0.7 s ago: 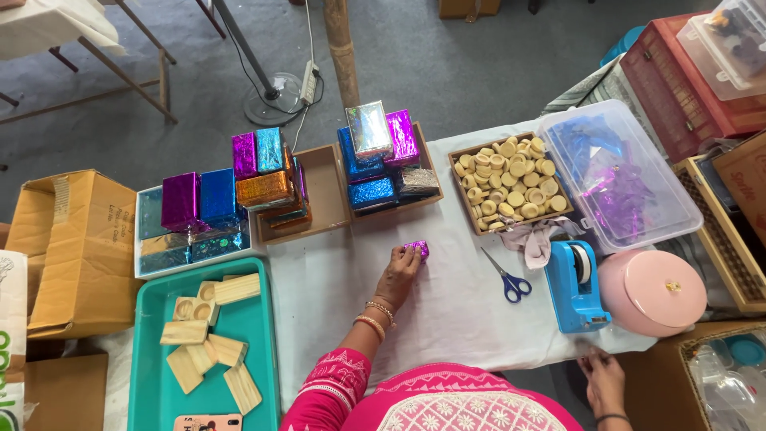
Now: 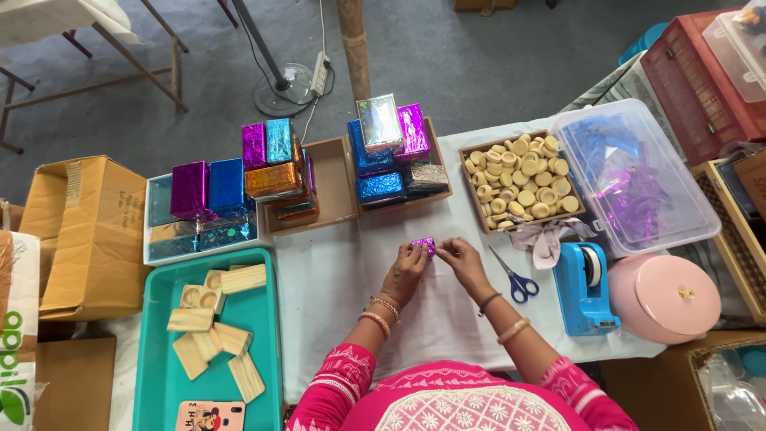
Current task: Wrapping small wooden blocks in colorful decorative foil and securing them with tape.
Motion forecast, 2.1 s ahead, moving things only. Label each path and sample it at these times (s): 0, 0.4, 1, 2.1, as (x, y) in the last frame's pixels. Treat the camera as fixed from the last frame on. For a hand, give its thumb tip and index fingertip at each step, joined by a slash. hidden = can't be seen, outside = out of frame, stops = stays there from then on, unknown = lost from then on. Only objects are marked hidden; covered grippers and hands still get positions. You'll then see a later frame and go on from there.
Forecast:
right hand: (438, 250)/(440, 250) (427, 241)/(428, 239) (428, 243)/(430, 237) (617, 315)/(626, 313)

